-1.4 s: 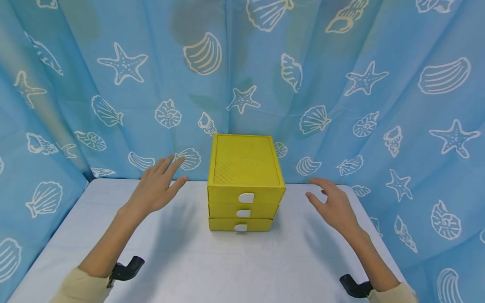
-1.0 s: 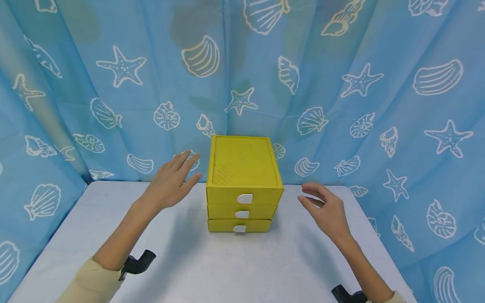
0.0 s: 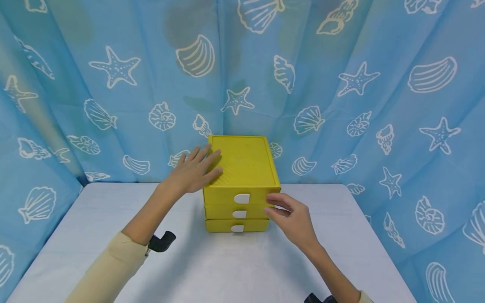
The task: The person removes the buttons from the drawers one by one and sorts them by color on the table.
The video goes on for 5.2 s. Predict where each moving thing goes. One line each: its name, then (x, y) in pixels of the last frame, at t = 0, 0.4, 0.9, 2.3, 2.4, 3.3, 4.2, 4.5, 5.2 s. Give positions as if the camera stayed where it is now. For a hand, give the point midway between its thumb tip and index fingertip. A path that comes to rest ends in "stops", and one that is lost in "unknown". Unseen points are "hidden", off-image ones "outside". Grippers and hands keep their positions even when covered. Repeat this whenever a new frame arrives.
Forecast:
yellow drawer with white handle: (241, 196) (241, 196) (241, 196) (241, 201) (241, 202) (242, 216) (243, 222) stops
right hand: (268, 201) (259, 202) (252, 201) (247, 204) (248, 206) (250, 229) (251, 241) (252, 242) (258, 232)

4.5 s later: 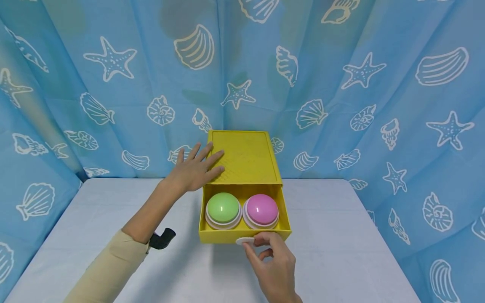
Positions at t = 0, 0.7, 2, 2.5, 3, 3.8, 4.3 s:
green button with white base: (223, 210) (223, 210) (223, 210) (223, 210) (223, 212) (229, 209) (253, 193)
right hand: (253, 240) (259, 230) (239, 198) (228, 203) (228, 207) (234, 203) (261, 187)

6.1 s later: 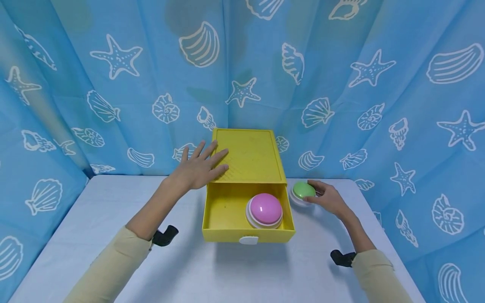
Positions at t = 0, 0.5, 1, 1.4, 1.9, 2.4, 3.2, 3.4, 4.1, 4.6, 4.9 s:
right hand: (306, 187) (302, 191) (301, 191) (301, 189) (299, 180) (299, 181) (271, 198) (268, 200) (263, 209) (263, 207) (265, 204)

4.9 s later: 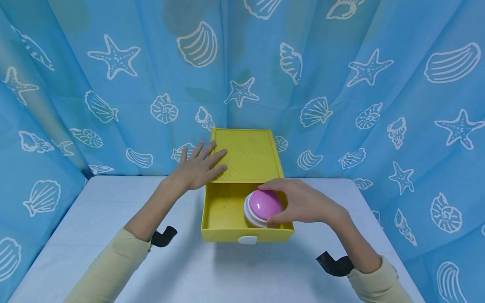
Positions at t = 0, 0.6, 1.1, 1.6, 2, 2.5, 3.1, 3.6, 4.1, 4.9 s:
pink button with white base: (263, 208) (277, 189) (299, 181) (312, 179) (319, 181) (324, 186) (329, 191) (327, 194) (325, 197) (324, 197)
right hand: (264, 203) (281, 185) (300, 176) (312, 174) (319, 176) (323, 182) (326, 187) (325, 188) (322, 192) (321, 191)

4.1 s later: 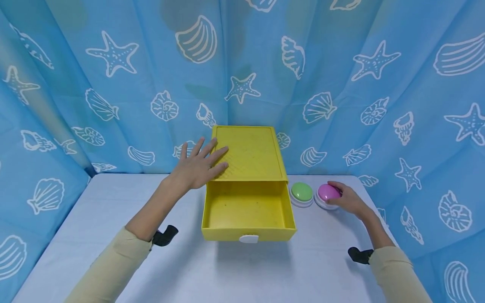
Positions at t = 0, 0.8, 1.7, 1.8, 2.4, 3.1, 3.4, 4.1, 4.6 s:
right hand: (326, 189) (325, 189) (318, 188) (317, 191) (314, 201) (287, 233) (270, 240) (259, 238) (258, 234)

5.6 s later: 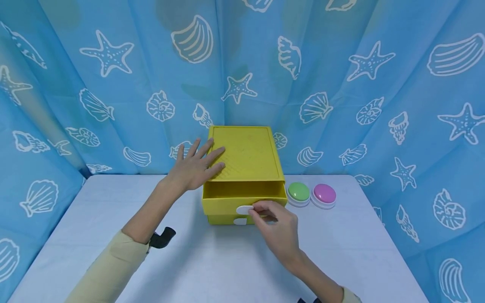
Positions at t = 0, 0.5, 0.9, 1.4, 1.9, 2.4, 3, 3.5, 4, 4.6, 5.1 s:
yellow drawer with white handle: (245, 201) (244, 194) (244, 190) stops
yellow drawer with white handle: hidden (242, 206) (242, 206) (242, 206) (242, 206) (242, 206) (242, 205) (242, 206) (242, 211) (243, 218) (244, 226)
right hand: (253, 208) (252, 196) (252, 192) (252, 191) (253, 198) (251, 206) (249, 207) (249, 205) (250, 213) (252, 226) (253, 238)

